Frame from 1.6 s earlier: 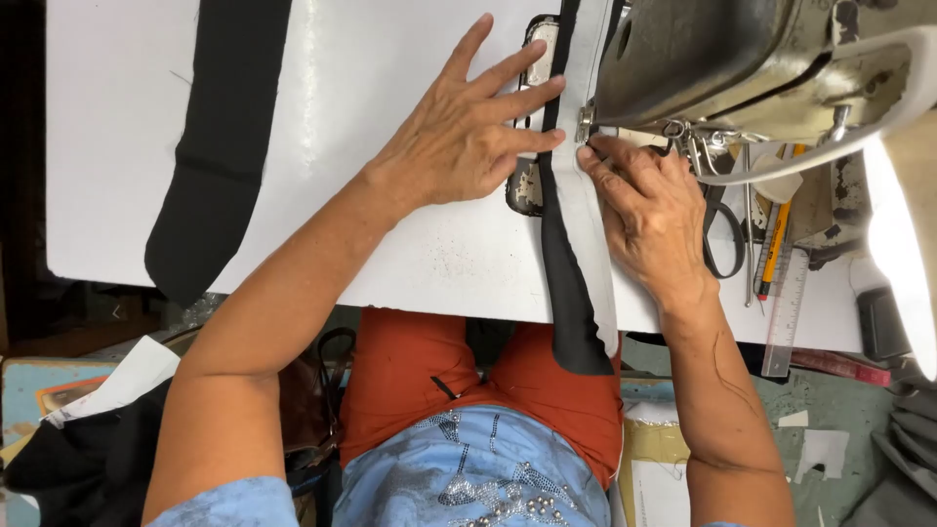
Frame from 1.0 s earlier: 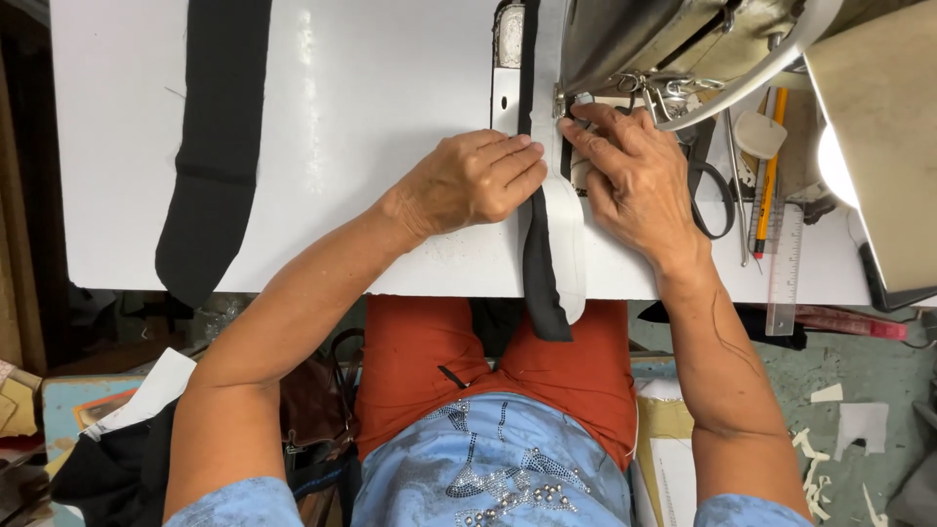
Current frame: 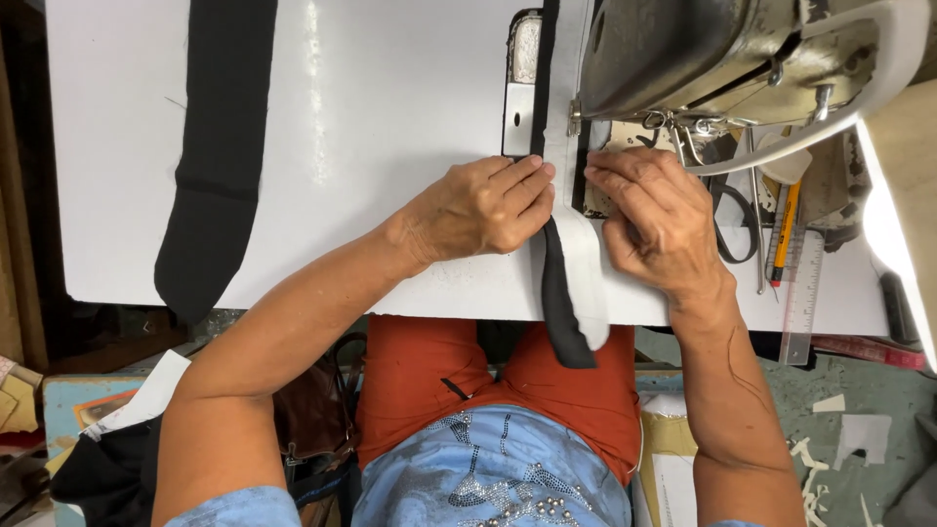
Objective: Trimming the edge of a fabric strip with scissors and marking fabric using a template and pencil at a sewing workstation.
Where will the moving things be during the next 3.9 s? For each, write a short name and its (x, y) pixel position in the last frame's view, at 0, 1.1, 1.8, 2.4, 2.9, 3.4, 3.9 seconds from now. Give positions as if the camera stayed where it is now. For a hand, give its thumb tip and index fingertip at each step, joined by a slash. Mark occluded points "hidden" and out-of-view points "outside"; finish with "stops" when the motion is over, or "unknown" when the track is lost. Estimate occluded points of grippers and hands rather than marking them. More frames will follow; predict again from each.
black fabric strip with white interfacing: (561, 161) (556, 147) (559, 149) (561, 138) (557, 131) (558, 130) (559, 124)
left hand: (545, 191)/(544, 195) (540, 186)/(544, 179) (551, 196)/(555, 194) (551, 204)/(553, 200) (550, 211)/(551, 207) (549, 193)/(548, 193) (548, 166)/(553, 165)
right hand: (607, 188)/(584, 175) (587, 180)/(570, 188) (602, 167)/(570, 161) (596, 179)/(575, 186) (594, 188)/(577, 199) (596, 181)/(575, 189) (597, 161)/(575, 148)

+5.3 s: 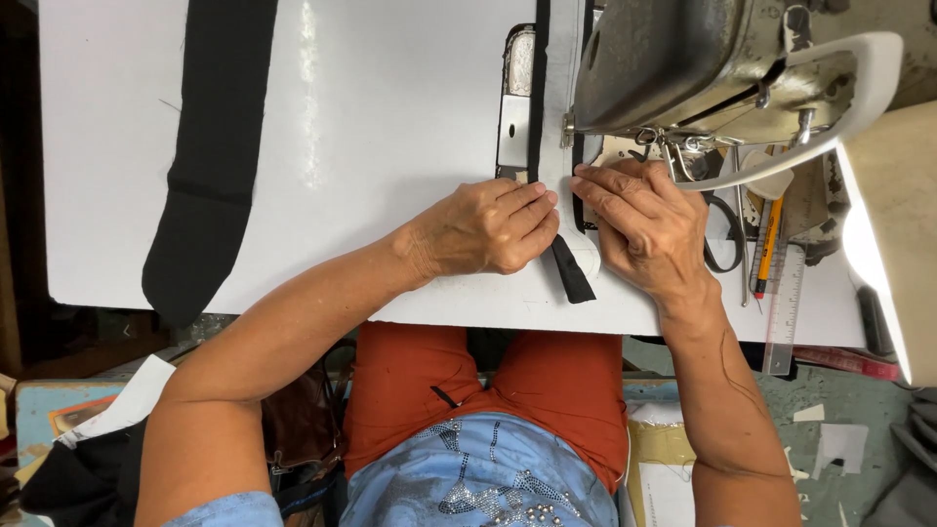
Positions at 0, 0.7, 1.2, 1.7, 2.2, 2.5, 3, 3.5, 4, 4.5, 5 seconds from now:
black fabric strip with white interfacing: (553, 124) (554, 120) (554, 133) (554, 133) (558, 107) stops
left hand: (546, 213)/(548, 217) (545, 193)/(543, 197) (549, 207)/(548, 203) (551, 232)/(549, 223) (557, 210)/(563, 204) (554, 216)/(553, 149) (552, 216)/(546, 187) (553, 203)/(551, 191) (551, 171)/(548, 151) (514, 176)/(540, 175) (520, 206)/(544, 204)
right hand: (596, 189)/(573, 188) (586, 183)/(567, 179) (588, 187)/(565, 186) (585, 189)/(567, 189) (586, 192)/(565, 189) (598, 186)/(568, 181) (597, 193)/(578, 193) (585, 196)/(575, 210) (596, 176)/(570, 162) (589, 180)/(562, 175) (598, 187)/(576, 193)

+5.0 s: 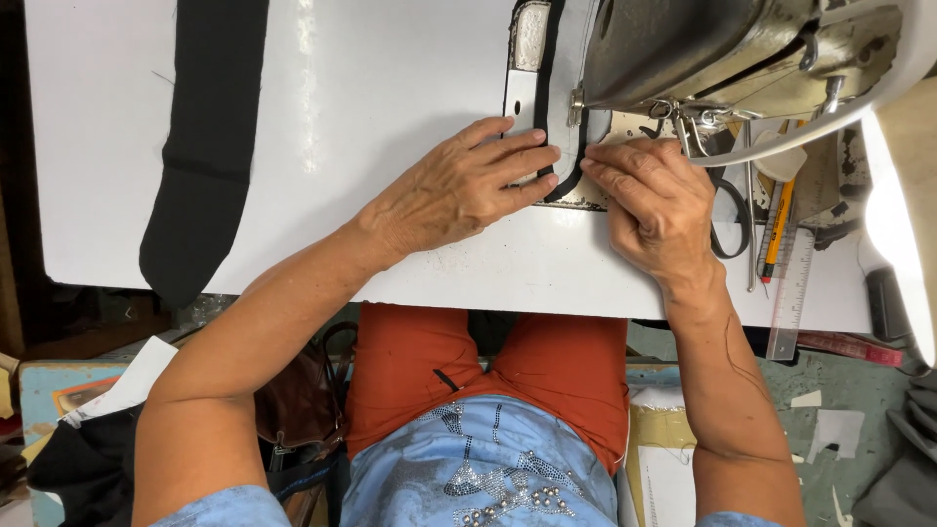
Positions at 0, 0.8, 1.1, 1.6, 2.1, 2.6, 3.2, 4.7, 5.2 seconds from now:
black fabric strip with white interfacing: (561, 73) (567, 52) (568, 56) (568, 52) (567, 40) (568, 25) (564, 11) outside outside
left hand: (523, 184)/(548, 182) (520, 191)/(539, 188) (526, 185)/(543, 182) (526, 153)/(550, 157) (512, 129)/(558, 126) (503, 106)/(557, 107) (572, 18)/outside (578, 45)/(594, 16) (546, 25)/outside
right hand: (604, 164)/(581, 170) (600, 169)/(573, 174) (604, 175)/(571, 177) (599, 160)/(575, 148) (627, 164)/(593, 137) (685, 224)/(650, 211) (724, 291)/(722, 268) unknown

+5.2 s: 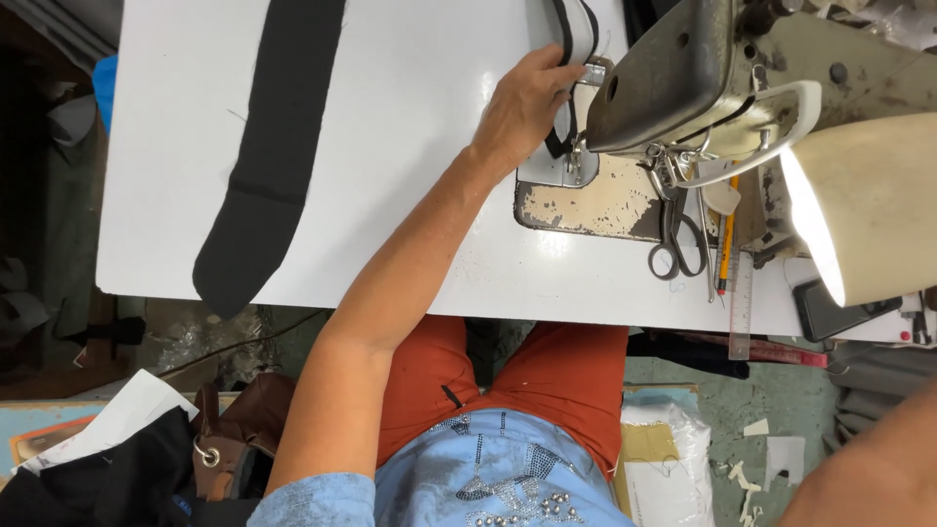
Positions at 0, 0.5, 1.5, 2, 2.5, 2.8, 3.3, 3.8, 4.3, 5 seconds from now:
black fabric strip with white interfacing: (577, 32) (493, 9) (464, 45) (466, 40) (471, 50) (478, 57) (490, 144) (509, 181) (500, 183) (498, 180)
black-handled scissors: (671, 214) (671, 214) (679, 243) (577, 256) (563, 249) (587, 281) (593, 334) (577, 338) stops
left hand: (556, 89)/(585, 71) (549, 52)/(505, 6) (512, 147)/(525, 113) (515, 147)/(524, 99) (515, 146)/(524, 95) (515, 142)/(527, 98) (542, 240)/(556, 201) (589, 270)/(585, 228) (593, 278)/(586, 236) (589, 277)/(582, 236)

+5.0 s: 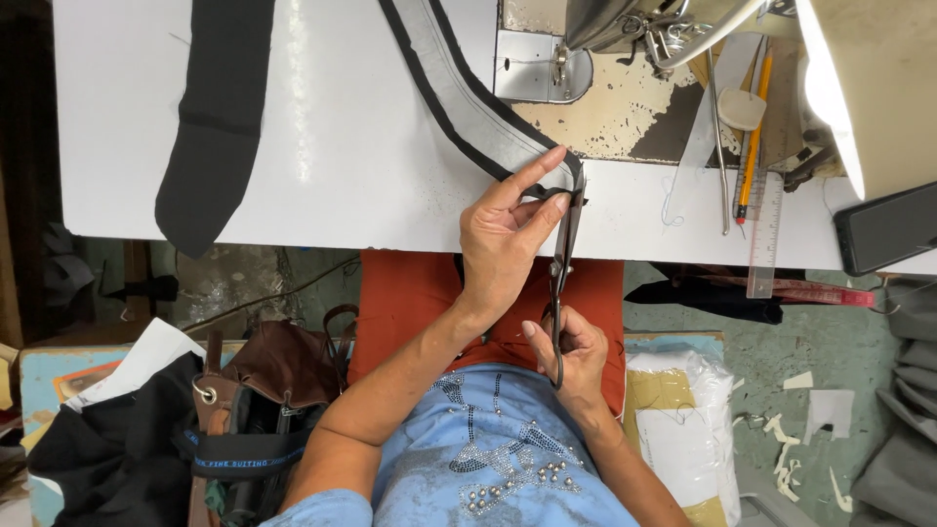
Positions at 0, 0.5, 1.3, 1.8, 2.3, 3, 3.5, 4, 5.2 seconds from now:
black fabric strip with white interfacing: (451, 88) (452, 80) (460, 89) (457, 90) (463, 91) (467, 98) (460, 102) (468, 111) (478, 139)
black-handled scissors: (561, 269) (559, 270) (560, 271) (559, 275) (562, 277) (560, 287) (559, 283) (558, 288) (553, 302)
left hand: (563, 198)/(552, 150) (562, 196)/(553, 144) (557, 217)/(551, 158) (555, 219)/(552, 160) (558, 221)/(559, 156) (543, 234)/(546, 167) (539, 235)/(548, 167) (527, 242)/(537, 170) (525, 261)/(522, 194)
right hand: (525, 325)/(542, 347) (528, 323)/(545, 350) (531, 329)/(548, 355) (529, 332)/(548, 360) (534, 334)/(553, 360) (542, 349)/(561, 371) (541, 343)/(563, 365) (543, 351)/(568, 375) (534, 367)/(560, 384)

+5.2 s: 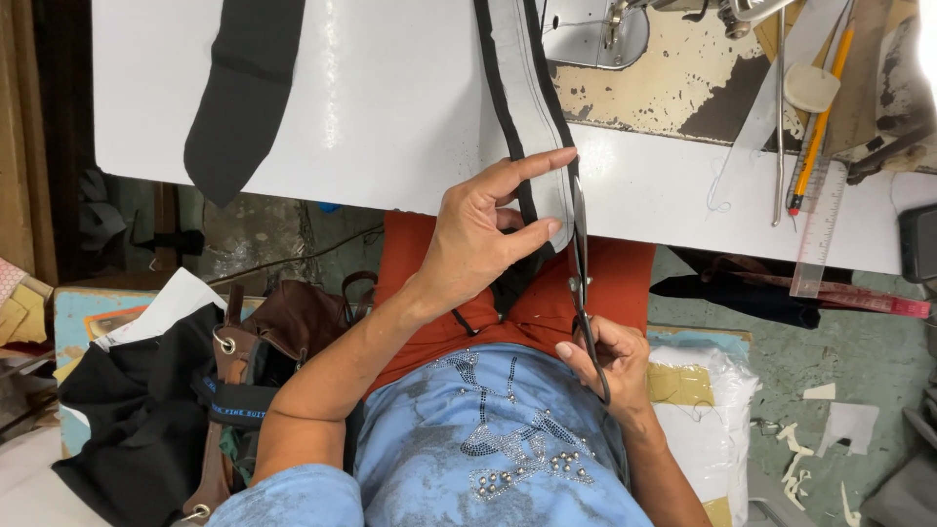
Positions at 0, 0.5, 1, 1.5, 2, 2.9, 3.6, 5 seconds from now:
black fabric strip with white interfacing: (523, 95) (525, 86) (537, 89) (546, 90) (544, 98) (548, 101) (547, 102) (537, 94)
black-handled scissors: (581, 281) (577, 279) (576, 270) (579, 285) (575, 304) (576, 299) (574, 288) (565, 262)
left hand: (559, 233)/(564, 159) (554, 228)/(560, 142) (566, 238)/(567, 142) (557, 192)/(555, 109) (561, 204)/(557, 125) (556, 176)/(563, 112) (561, 207)/(562, 137) (551, 192)/(550, 101)
right hand: (555, 346)/(580, 366) (552, 341)/(577, 364) (549, 336)/(577, 361) (550, 335)/(575, 357) (544, 328)/(579, 356) (542, 330)/(571, 359) (539, 328)/(574, 353) (542, 319)/(557, 342)

